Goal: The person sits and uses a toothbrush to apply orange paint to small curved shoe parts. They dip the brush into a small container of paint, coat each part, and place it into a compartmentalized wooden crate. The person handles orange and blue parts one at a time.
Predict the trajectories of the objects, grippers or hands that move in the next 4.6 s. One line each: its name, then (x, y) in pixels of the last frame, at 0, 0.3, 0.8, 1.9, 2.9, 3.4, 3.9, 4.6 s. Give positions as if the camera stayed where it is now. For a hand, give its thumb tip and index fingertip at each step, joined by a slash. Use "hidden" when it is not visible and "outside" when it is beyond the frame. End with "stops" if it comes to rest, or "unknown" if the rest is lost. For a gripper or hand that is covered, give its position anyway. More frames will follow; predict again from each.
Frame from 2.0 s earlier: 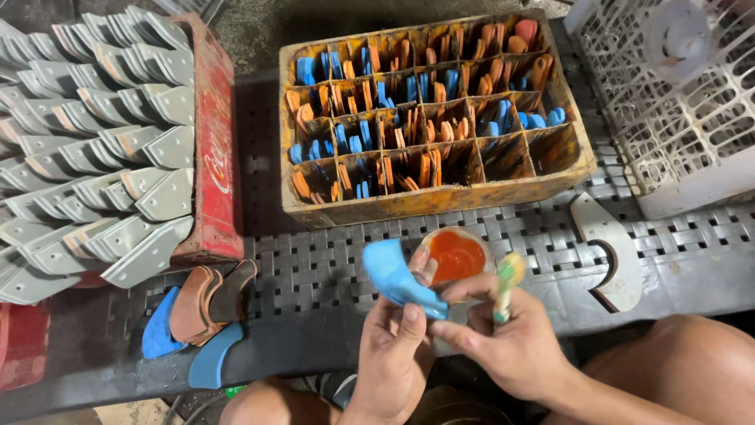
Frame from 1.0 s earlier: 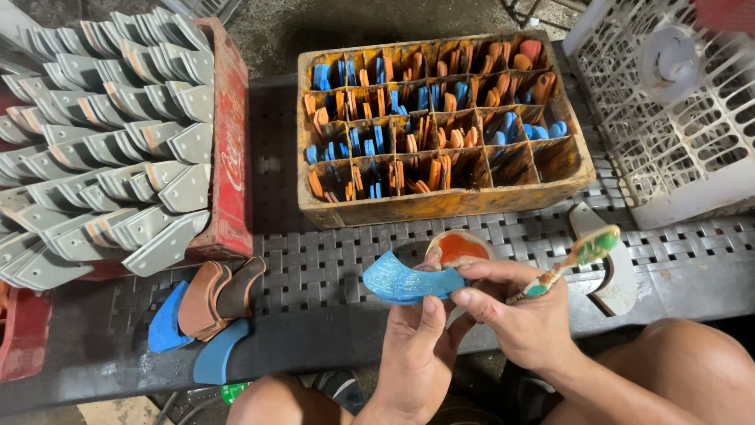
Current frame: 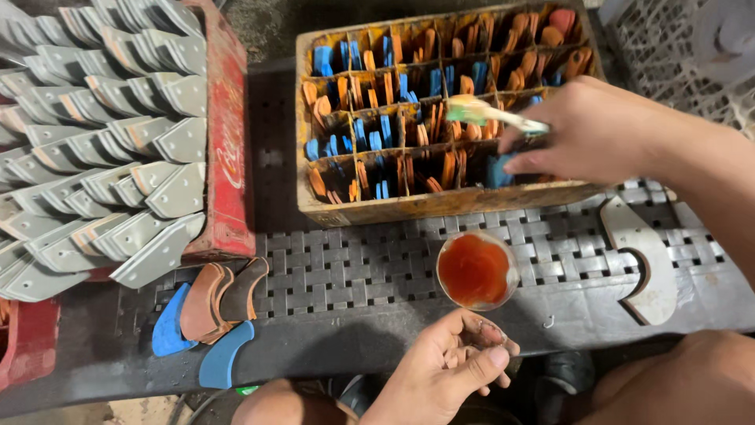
green and white toothbrush: (510, 119) (468, 151) (493, 89) (488, 117) (204, 372) (208, 385) (210, 384) (228, 359)
blue curved shoe part: (223, 355) (223, 355) (223, 355) (223, 355) (223, 355) (210, 359) (211, 360) (245, 368)
left hand: (498, 351)/(497, 343) (497, 354)/(493, 347) (510, 388)/(501, 373) outside outside/(373, 420) outside outside outside
right hand: (512, 167)/(513, 151) (499, 173)/(510, 154) (493, 155)/(514, 136) (494, 157)/(512, 146) (228, 371)/(210, 359) (235, 374)/(217, 360) (235, 373)/(213, 360) (251, 369)/(241, 344)

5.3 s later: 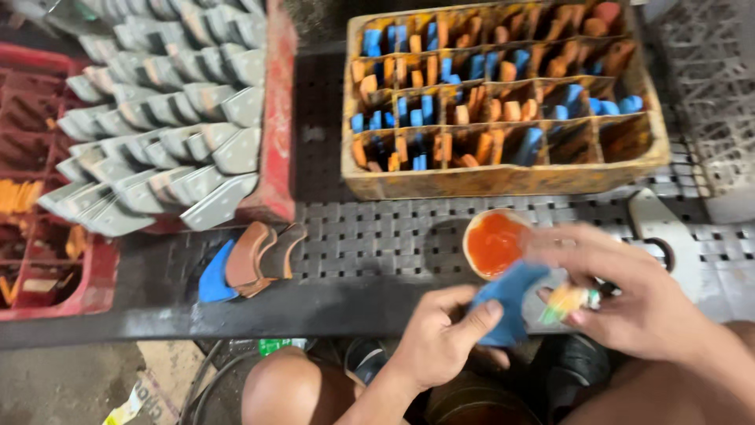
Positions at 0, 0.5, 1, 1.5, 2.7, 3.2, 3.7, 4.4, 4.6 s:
green and white toothbrush: (578, 300) (646, 226) (597, 228) (602, 229) (533, 285) (521, 311) (600, 235) (577, 208) (566, 218)
blue curved shoe part: (505, 303) (525, 264) (531, 267) (539, 272) (440, 226) (431, 223) (473, 240) (493, 254) (496, 255)
left hand: (490, 301)/(505, 314) (519, 282)/(520, 262) (541, 293)/(519, 272) (533, 316)/(516, 289) (450, 254)/(439, 237) (438, 251)/(429, 234) (458, 260)/(462, 240) (478, 281)/(481, 253) (482, 284)/(486, 252)
right hand: (556, 307)/(539, 260) (574, 247)/(565, 251) (548, 253)/(532, 216) (568, 247)/(545, 214) (557, 299)/(556, 289) (557, 300)/(551, 297) (637, 264)/(626, 245) (574, 261)/(567, 241) (588, 239)/(586, 219)

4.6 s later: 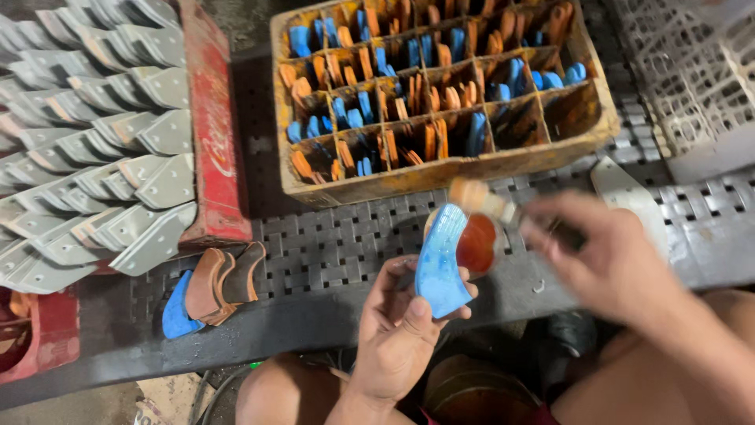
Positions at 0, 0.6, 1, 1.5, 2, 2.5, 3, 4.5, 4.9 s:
green and white toothbrush: (510, 213) (499, 272) (495, 282) (560, 209) (532, 323) (539, 299) (511, 292) (506, 258) (515, 262)
blue curved shoe part: (440, 262) (449, 252) (449, 251) (463, 264) (473, 285) (456, 279) (460, 296) (446, 268) (438, 267)
left hand: (421, 301)/(426, 263) (454, 297)/(420, 255) (451, 298)/(416, 258) (456, 302)/(430, 259) (452, 325)/(448, 265) (470, 313)/(456, 250) (449, 325)/(488, 298) (452, 288)/(429, 267) (444, 293)/(422, 266)
right hand: (532, 233)/(530, 211) (524, 287)/(520, 265) (525, 286)/(515, 260) (565, 233)/(569, 209) (540, 308)/(503, 263) (495, 317)/(518, 294) (533, 287)/(530, 282) (516, 273)/(535, 254) (514, 278)/(527, 263)

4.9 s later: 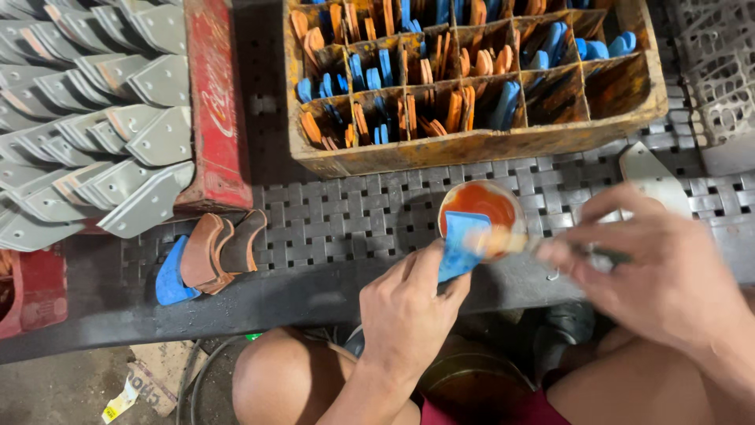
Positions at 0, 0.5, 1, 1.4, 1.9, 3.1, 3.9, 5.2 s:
green and white toothbrush: (543, 246) (545, 219) (534, 248) (526, 255) (559, 211) (607, 257) (530, 72) (483, 79)
blue curved shoe part: (460, 246) (479, 257) (473, 255) (469, 253) (469, 253) (441, 255) (494, 103) (490, 116)
left hand: (464, 273)/(443, 244) (468, 285)/(457, 252) (466, 283)/(454, 252) (467, 277)/(449, 258) (467, 272)/(446, 252) (447, 287)/(460, 248) (525, 349)/(524, 295) (544, 369)/(523, 321)
right hand: (541, 262)/(555, 247) (556, 236)/(579, 220) (540, 258)/(564, 241) (535, 267)/(554, 248) (557, 235)/(576, 213) (501, 285)/(502, 251) (521, 99)/(506, 72) (500, 107)/(498, 75)

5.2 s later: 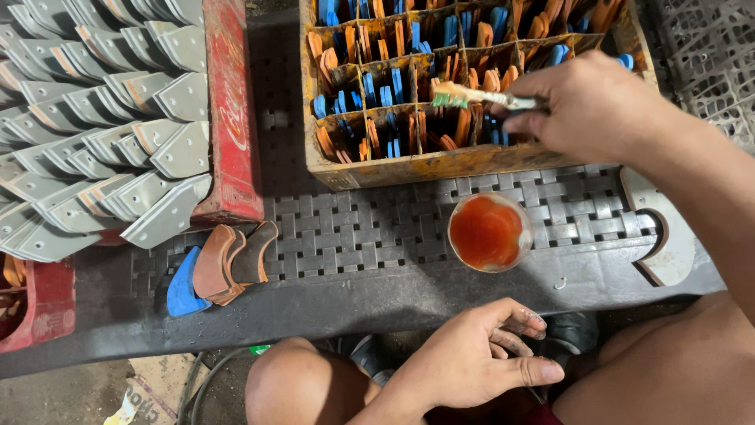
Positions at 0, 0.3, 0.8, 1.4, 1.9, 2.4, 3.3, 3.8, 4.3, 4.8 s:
green and white toothbrush: (495, 98) (490, 108) (359, 213) (236, 262) (428, 173) (664, 233) (584, 219) (616, 206) (525, 235) (571, 221)
brown curved shoe part: (254, 253) (254, 253) (254, 253) (238, 246) (377, 221) (529, 259) (509, 262) (528, 266) (416, 210) (429, 216)
left hand: (564, 376)/(538, 330) (559, 383)/(535, 332) (545, 412)/(521, 360) (484, 406)/(473, 391) (476, 340)/(467, 328) (503, 296)/(515, 295) (526, 303)/(492, 274) (535, 328)/(515, 285) (435, 264)/(415, 236) (443, 271)/(424, 249)
right hand: (513, 125)/(510, 95) (517, 129)/(514, 97) (373, 237)/(361, 210) (268, 250)/(251, 238) (414, 218)/(407, 194) (578, 271)/(568, 235) (519, 258)/(513, 216) (554, 246)/(525, 212) (539, 255)/(547, 225) (591, 241)/(594, 218)

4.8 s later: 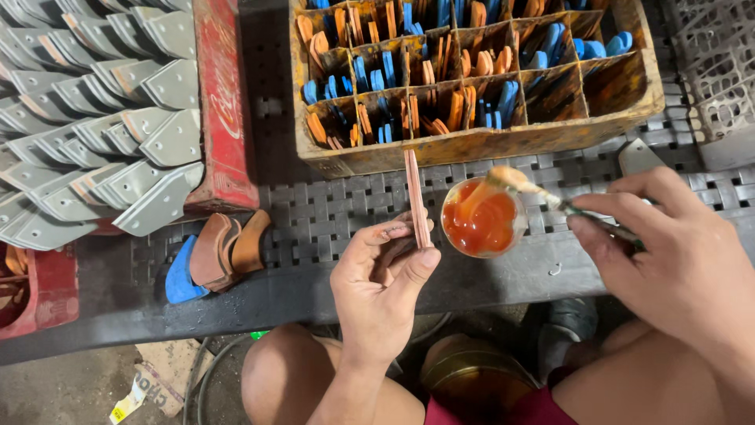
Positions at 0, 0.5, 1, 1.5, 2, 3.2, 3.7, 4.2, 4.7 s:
green and white toothbrush: (560, 204) (505, 265) (524, 226) (547, 179) (528, 230) (549, 217) (565, 224) (519, 293) (552, 277)
brown curved shoe part: (418, 201) (423, 199) (427, 206) (478, 226) (475, 227) (474, 225) (488, 233) (491, 259) (471, 240)
left hand: (429, 255)/(412, 233) (432, 251)/(413, 230) (419, 247)/(411, 218) (444, 275)/(453, 232) (443, 283)/(452, 234) (470, 267)/(440, 239) (473, 272)/(453, 231) (452, 282)/(473, 239) (483, 280)/(493, 238)
right hand: (579, 224)/(584, 201) (532, 274)/(532, 265) (661, 194)/(646, 174) (552, 211)/(544, 186) (551, 235)/(541, 207) (564, 243)/(556, 219) (589, 230)/(574, 197) (570, 281)/(532, 255) (512, 293)/(526, 264)

